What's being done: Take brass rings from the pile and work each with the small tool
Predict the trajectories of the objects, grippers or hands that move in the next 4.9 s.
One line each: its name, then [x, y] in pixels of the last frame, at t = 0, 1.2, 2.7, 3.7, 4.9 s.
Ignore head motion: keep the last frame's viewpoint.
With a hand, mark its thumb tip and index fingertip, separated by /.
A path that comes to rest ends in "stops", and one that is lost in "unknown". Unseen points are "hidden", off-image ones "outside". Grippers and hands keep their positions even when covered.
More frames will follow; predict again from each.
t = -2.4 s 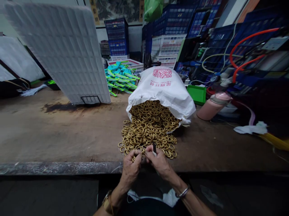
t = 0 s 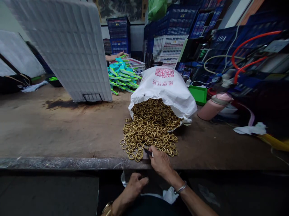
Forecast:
small black-bladed tool: [149, 153] [154, 153] [140, 157] [154, 149] [150, 158]
brass ring: hidden [146, 160] [132, 172] hidden hidden
left hand: [149, 180]/[150, 183] [146, 159]/[147, 163] [132, 161]/[135, 166] [144, 155]/[145, 157] [143, 156]/[142, 160]
right hand: [153, 155]/[149, 153] [147, 155]/[149, 161] [146, 161]/[141, 156] [146, 151]/[148, 157] [150, 159]/[147, 160]

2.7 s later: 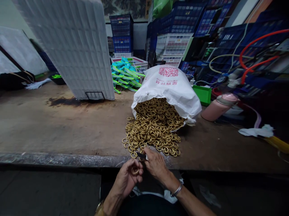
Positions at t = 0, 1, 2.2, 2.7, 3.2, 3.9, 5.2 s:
small black-bladed tool: [142, 156] [157, 149] [152, 157] [152, 153] [143, 148] [155, 147] [154, 150]
brass ring: hidden [148, 152] [147, 154] [145, 159] [129, 166] hidden hidden
left hand: [135, 160]/[138, 165] [147, 154]/[148, 156] [146, 155]/[144, 159] [142, 159]/[142, 164] [131, 153]/[133, 151] [148, 161]/[150, 157] [144, 156]/[143, 160]
right hand: [149, 160]/[144, 156] [148, 150]/[151, 157] [153, 159]/[149, 159] [157, 158]/[150, 154] [147, 152]/[144, 148] [148, 151]/[149, 153] [146, 150]/[148, 156]

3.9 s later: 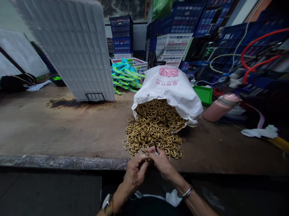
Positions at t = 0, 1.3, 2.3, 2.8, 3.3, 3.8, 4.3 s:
small black-bladed tool: [156, 149] [155, 152] [153, 155] [143, 158] [150, 157] [153, 154] [153, 155]
brass ring: [147, 157] [146, 157] [135, 158] [124, 163] hidden hidden hidden
left hand: [148, 163]/[151, 159] [145, 158]/[143, 162] [133, 158]/[132, 162] [127, 154]/[128, 151] [140, 155]/[139, 160] [146, 158]/[147, 166] [144, 158]/[143, 166]
right hand: [149, 153]/[150, 155] [147, 152]/[149, 159] [158, 161]/[151, 156] [147, 162]/[145, 158] [151, 160]/[148, 157] [147, 154]/[149, 164] [147, 154]/[148, 160]

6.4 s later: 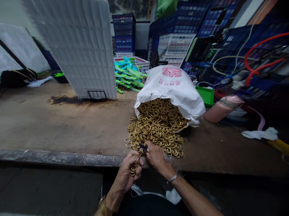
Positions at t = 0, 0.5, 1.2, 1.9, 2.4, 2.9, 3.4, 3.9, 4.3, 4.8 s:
small black-bladed tool: [144, 147] [156, 149] [156, 152] [149, 159] [154, 152] [146, 149] [154, 146] [155, 143] [159, 143] [155, 151]
brass ring: hidden [145, 151] [146, 152] [144, 154] [145, 159] [137, 169] hidden hidden hidden hidden
brass ring: hidden hidden hidden hidden hidden hidden [145, 148] [147, 147] [149, 146] [152, 145]
left hand: [137, 156]/[138, 156] [141, 151]/[141, 152] [150, 155]/[149, 162] [146, 154]/[145, 159] [144, 158]/[145, 162] [139, 155]/[142, 157] [144, 148]/[143, 147] [148, 148]/[147, 153] [149, 147]/[150, 153] [153, 146]/[151, 153]
right hand: [149, 151]/[146, 148] [150, 147]/[151, 154] [149, 151]/[152, 157] [157, 166]/[147, 159] [160, 157]/[153, 152] [153, 152]/[148, 149] [147, 147]/[148, 152] [148, 144]/[151, 149] [152, 143]/[154, 149] [161, 157]/[153, 152]

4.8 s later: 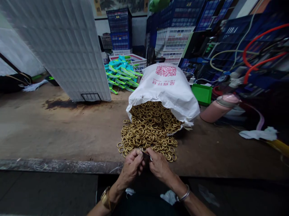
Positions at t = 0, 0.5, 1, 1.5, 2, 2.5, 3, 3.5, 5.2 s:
small black-bladed tool: [147, 157] [148, 155] [137, 155] [147, 154] [147, 157] [148, 156] [143, 163] [163, 157] [161, 171]
brass ring: [142, 152] [142, 169] [125, 180] hidden hidden hidden hidden hidden hidden
brass ring: hidden hidden hidden [139, 160] [137, 162] [139, 162] [138, 161] [142, 167] hidden
left hand: [143, 153]/[141, 160] [139, 167]/[141, 175] [128, 167]/[131, 171] [133, 162]/[133, 158] [138, 165]/[139, 169] [138, 162]/[137, 168] [138, 159]/[137, 165] [140, 165]/[141, 172] [156, 175]/[152, 180]
right hand: [153, 162]/[145, 158] [152, 159]/[147, 154] [139, 159]/[137, 154] [141, 158]/[142, 159] [139, 159]/[142, 166] [141, 158]/[143, 165] [148, 168]/[142, 163] [168, 162]/[163, 156] [156, 168]/[154, 170]

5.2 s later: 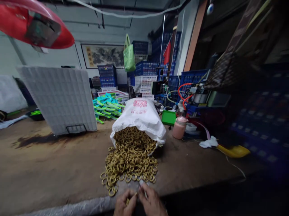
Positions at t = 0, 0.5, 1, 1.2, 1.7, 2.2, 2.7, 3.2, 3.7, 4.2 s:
small black-bladed tool: [144, 192] [142, 191] [140, 199] [137, 202] [135, 204] [139, 187] [133, 178] [134, 181] [137, 193] [136, 190]
brass ring: [136, 193] [134, 199] [131, 197] [130, 197] [127, 199] outside hidden hidden hidden hidden
left hand: [138, 194]/[135, 203] [133, 200]/[134, 208] [128, 196]/[128, 205] [128, 195]/[127, 203] [127, 195]/[126, 205] outside [133, 213]/outside [134, 213]/outside [127, 192]/[126, 201] [127, 193]/[128, 206]
right hand: [139, 190]/[138, 195] [136, 193]/[138, 200] [138, 200]/[136, 204] [143, 212]/[134, 205] [143, 210]/[135, 203] [145, 192]/[139, 186] [138, 179]/[136, 176] [140, 184]/[135, 178] [130, 191]/[132, 196] [130, 190]/[132, 198]

